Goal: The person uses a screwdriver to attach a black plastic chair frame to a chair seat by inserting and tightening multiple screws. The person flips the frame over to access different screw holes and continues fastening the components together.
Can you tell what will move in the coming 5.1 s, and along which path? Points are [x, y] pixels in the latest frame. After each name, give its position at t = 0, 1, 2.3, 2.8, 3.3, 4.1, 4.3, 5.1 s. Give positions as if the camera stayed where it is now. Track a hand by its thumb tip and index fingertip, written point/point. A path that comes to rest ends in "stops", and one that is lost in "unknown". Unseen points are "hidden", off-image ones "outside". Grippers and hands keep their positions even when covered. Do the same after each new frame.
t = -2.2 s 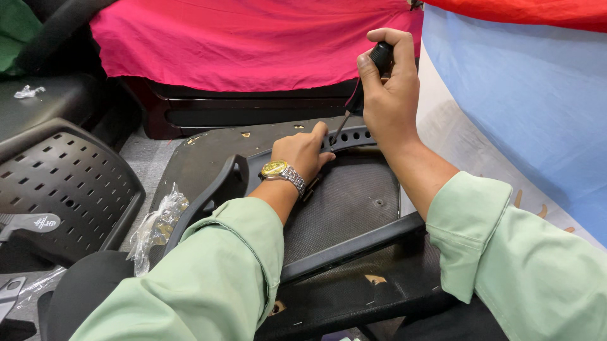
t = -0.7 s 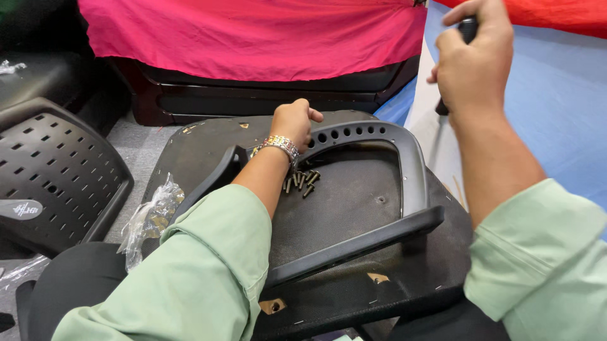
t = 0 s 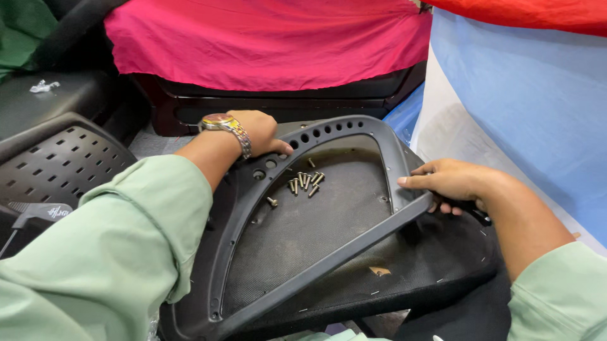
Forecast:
black-handled screwdriver: [471, 208] [425, 146] [246, 103] [253, 108] [256, 118] [245, 110] stops
black plastic armrest frame with round holes: [289, 152] [284, 222] [288, 245] [289, 250] stops
left hand: [290, 154]/[257, 142] [290, 213]/[258, 240] [227, 175]/[218, 182] [225, 176]/[228, 173] [231, 180]/[230, 176] [233, 180]/[227, 177] [233, 181]/[226, 178] [233, 185]/[227, 172]
right hand: [397, 183]/[406, 184] [374, 136]/[367, 131] [246, 36]/[264, 41] [253, 52]/[271, 53] [248, 75]/[258, 63] [250, 85]/[253, 44] [241, 84]/[247, 46] [253, 82]/[247, 48]

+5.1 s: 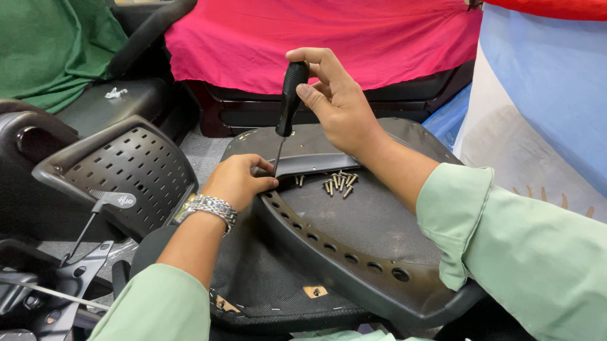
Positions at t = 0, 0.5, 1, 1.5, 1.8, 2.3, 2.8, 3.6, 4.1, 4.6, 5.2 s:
black-handled screwdriver: [287, 116] [291, 110] [288, 109] [295, 110] [290, 110] [290, 111] [288, 109] [289, 113] [294, 111] [288, 112] [301, 112]
left hand: [274, 183]/[269, 171] [292, 119]/[295, 120] [296, 127]/[282, 127] [306, 128]/[281, 133] [295, 118]/[293, 123] [295, 117]/[291, 120] [295, 119]/[289, 120] [302, 130]/[278, 128] [303, 132]/[278, 130] [281, 114]/[268, 135] [275, 148]/[255, 171]
right hand: [298, 90]/[294, 58] [294, 85]/[300, 52] [287, 88]/[297, 53] [298, 70]/[298, 51] [299, 70]/[302, 36] [303, 68]/[303, 51] [293, 74]/[287, 48] [289, 76]/[313, 62] [295, 71]/[304, 64] [298, 79]/[300, 52] [311, 74]/[319, 50]

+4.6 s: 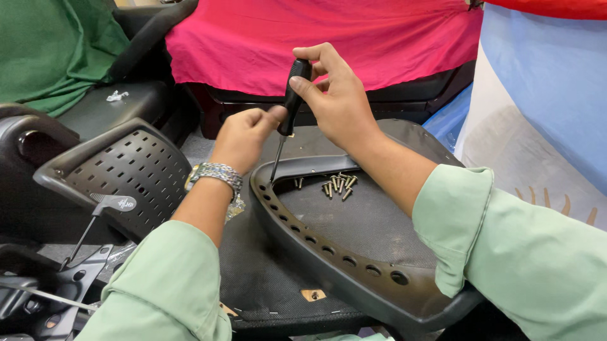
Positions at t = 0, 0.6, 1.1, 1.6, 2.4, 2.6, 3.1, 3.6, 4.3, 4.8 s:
black-handled screwdriver: [288, 114] [301, 113] [279, 114] [284, 114] [286, 114] [284, 116] [269, 121] [267, 126] [334, 94] [339, 232]
black plastic armrest frame with round holes: [322, 251] [324, 253] [326, 255] [328, 258] [313, 271] stops
left hand: [281, 116]/[269, 137] [276, 149]/[256, 173] [287, 175]/[255, 167] [305, 160]/[268, 174] [272, 149]/[274, 181] [278, 159]/[276, 186] [277, 161]/[280, 189] [279, 165]/[273, 192] stops
right hand: [297, 81]/[300, 53] [311, 76]/[319, 52] [273, 83]/[291, 57] [290, 85]/[299, 54] [300, 75]/[305, 43] [292, 76]/[301, 42] [271, 101]/[275, 54] [278, 92]/[264, 62] [317, 43]/[318, 20] [280, 196]/[271, 205]

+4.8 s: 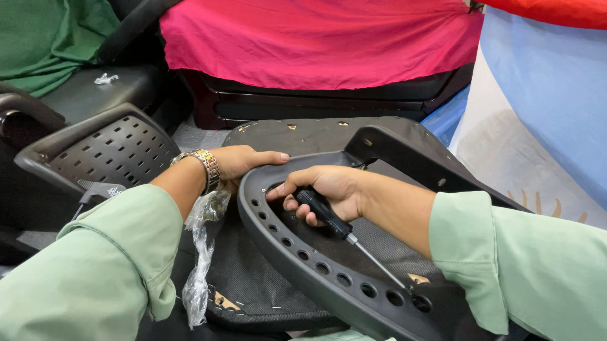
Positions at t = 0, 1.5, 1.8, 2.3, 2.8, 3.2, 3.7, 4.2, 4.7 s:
black-handled screwdriver: [340, 228] [378, 197] [356, 183] hidden hidden hidden [319, 129] [329, 133] [333, 142]
black plastic armrest frame with round holes: [316, 269] [318, 284] [320, 282] stops
small silver screw: [264, 190] hidden hidden hidden hidden hidden [293, 129] [303, 144] hidden
left hand: [283, 156]/[273, 183] [248, 164]/[224, 191] [251, 166]/[218, 190] [248, 166]/[223, 192] [249, 167]/[223, 193] [246, 159]/[227, 195] [207, 149]/[211, 145] [300, 138]/[307, 146] [309, 144]/[302, 158]
right hand: [281, 189]/[270, 199] [261, 204]/[265, 192] [261, 206]/[268, 195] [265, 206]/[266, 193] [259, 202]/[272, 195] [260, 202]/[270, 193] [302, 137]/[306, 137] [314, 150]/[310, 144] [316, 157]/[317, 154]

